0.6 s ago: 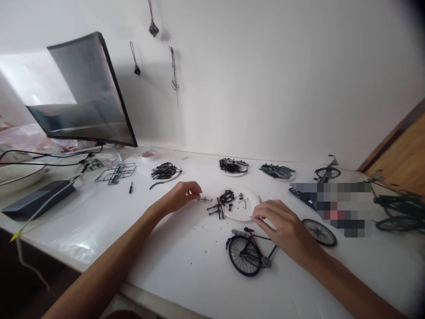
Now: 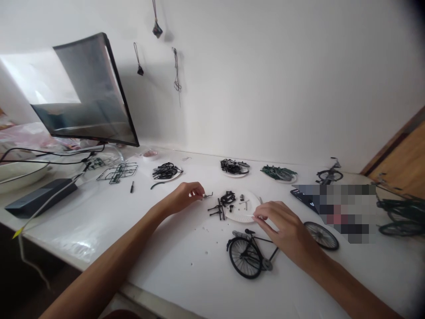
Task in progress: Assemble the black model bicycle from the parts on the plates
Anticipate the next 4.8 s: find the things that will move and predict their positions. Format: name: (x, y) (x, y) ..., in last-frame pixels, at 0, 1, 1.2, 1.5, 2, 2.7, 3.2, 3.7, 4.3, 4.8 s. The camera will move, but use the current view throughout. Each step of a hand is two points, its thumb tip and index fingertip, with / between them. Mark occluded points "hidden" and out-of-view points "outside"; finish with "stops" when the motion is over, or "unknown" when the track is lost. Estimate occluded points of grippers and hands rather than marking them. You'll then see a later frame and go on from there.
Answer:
black model bicycle frame with rear wheel: (252, 253) (252, 253) (252, 253) (252, 253) (252, 253) (252, 253) (252, 253) (252, 253) (252, 253) (246, 260)
thin silver metal stay: (208, 195) (240, 223) (242, 227) (239, 233) (236, 239) (236, 240) (235, 241) (235, 241) (235, 242) (235, 245)
left hand: (203, 197)/(203, 196) (237, 232)/(237, 231) (227, 256)/(232, 235) (226, 252)/(233, 240) (226, 249)/(230, 241) (226, 250)/(236, 240) (226, 250)/(234, 243) (226, 250)/(234, 243) (226, 249)/(233, 243) (228, 246)/(234, 243)
right hand: (257, 217)/(256, 220) (253, 225)/(249, 228) (255, 231)/(251, 236) (248, 238)/(245, 246) (247, 238)/(244, 245) (248, 238)/(245, 247) (249, 240)/(245, 248) (251, 244)/(245, 251) (248, 248)/(242, 252) (246, 252)/(240, 257)

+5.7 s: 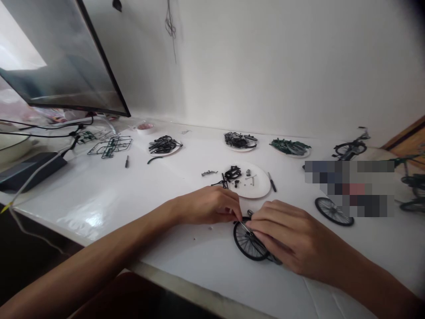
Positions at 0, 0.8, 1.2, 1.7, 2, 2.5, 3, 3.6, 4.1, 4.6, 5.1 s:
left hand: (237, 221)/(243, 225) (240, 222)/(244, 227) (241, 224)/(243, 228) (242, 225)/(243, 228) (244, 248)/(255, 219) (245, 256)/(253, 226) (246, 258)/(252, 225) (246, 254)/(249, 227) (243, 250)/(245, 227) (246, 252)/(244, 227) (241, 251)/(244, 229)
right hand: (259, 233)/(249, 232) (257, 239)/(246, 230) (256, 236)/(246, 230) (258, 236)/(244, 223) (260, 234)/(247, 226) (259, 234)/(248, 228) (258, 236)/(250, 234) stops

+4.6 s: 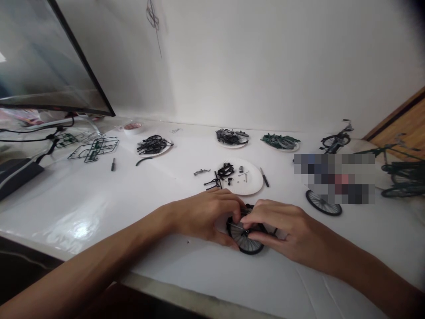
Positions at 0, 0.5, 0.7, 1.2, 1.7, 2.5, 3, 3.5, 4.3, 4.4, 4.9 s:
left hand: (241, 252)/(238, 225) (236, 251)/(238, 228) (236, 249)/(239, 228) (229, 203)/(231, 195) (245, 174)/(245, 172) (239, 174)/(236, 170) (230, 172)/(232, 177) (227, 196)/(229, 199) (233, 209)/(233, 211) (235, 210)/(235, 212) (236, 212)/(236, 214)
right hand: (253, 235)/(242, 227) (253, 234)/(245, 230) (252, 232)/(243, 229) (251, 233)/(244, 231) (254, 235)/(254, 231) (254, 235)/(255, 232) (253, 234)/(254, 233) (252, 233)/(252, 232) (251, 233)/(250, 229) (251, 233)/(250, 229) (250, 233)/(247, 226)

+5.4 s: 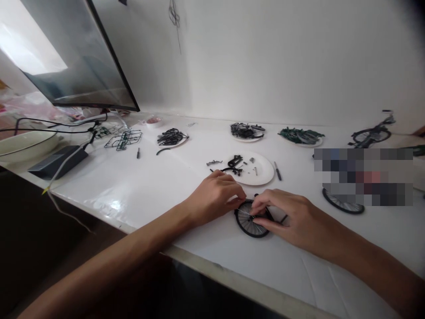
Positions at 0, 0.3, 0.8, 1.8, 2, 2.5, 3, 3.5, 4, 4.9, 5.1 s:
small silver screw: (256, 171) (256, 171) (256, 171) (256, 171) (256, 171) (256, 171) (256, 171) (256, 171) hidden hidden (247, 169)
left hand: (245, 199)/(245, 200) (246, 200)/(246, 203) (251, 205)/(248, 208) (254, 209)/(253, 212) (253, 209)/(253, 212) (244, 225)/(246, 226) (244, 233)/(243, 235) (248, 233)/(249, 226) (250, 234)/(250, 225) (249, 232)/(248, 225) (249, 232)/(247, 226)
right hand: (257, 218)/(254, 211) (257, 220)/(254, 210) (257, 220)/(252, 207) (262, 223)/(259, 217) (261, 224)/(256, 217) (262, 220)/(253, 222) (265, 221)/(255, 214) (270, 199)/(263, 194) (248, 165)/(252, 164) (261, 171)/(250, 169) (249, 170)/(244, 172)

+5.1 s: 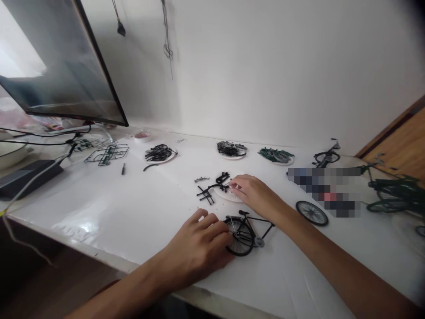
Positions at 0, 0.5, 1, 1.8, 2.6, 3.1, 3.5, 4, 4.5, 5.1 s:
small silver screw: (231, 185) (243, 185) (241, 227) (239, 228) (236, 229) (237, 228) (234, 228) (233, 227) stops
left hand: (234, 250)/(232, 243) (234, 248)/(230, 242) (231, 246)/(233, 235) (230, 246)/(233, 235) (229, 246)/(231, 237) (228, 245)/(231, 237) (227, 243)/(232, 235) (229, 246)/(229, 236) (227, 245)/(229, 235) (228, 245)/(231, 233)
right hand: (233, 186)/(229, 189) (248, 189)/(240, 187) (244, 225)/(242, 228) (243, 228)/(239, 231) (241, 229)/(238, 232) (241, 228)/(239, 231) (240, 228)/(237, 232) (240, 226)/(235, 226) stops

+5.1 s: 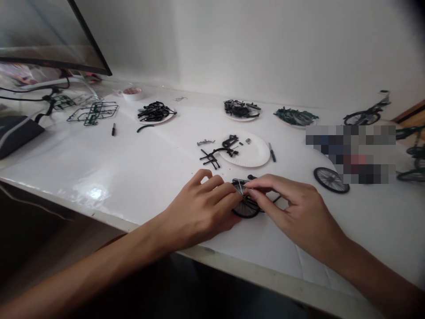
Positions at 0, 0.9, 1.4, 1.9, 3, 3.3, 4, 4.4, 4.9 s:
left hand: (237, 211)/(242, 199) (238, 210)/(240, 201) (239, 210)/(238, 198) (248, 214)/(239, 197) (248, 215)/(237, 198) (248, 214)/(239, 197) (254, 216)/(239, 199) stops
right hand: (253, 190)/(247, 189) (255, 193)/(246, 191) (256, 193)/(245, 193) (254, 197)/(244, 192) (254, 197)/(246, 192) (254, 197)/(247, 193) (255, 198)/(252, 188) (260, 202)/(252, 198) (257, 196)/(254, 193)

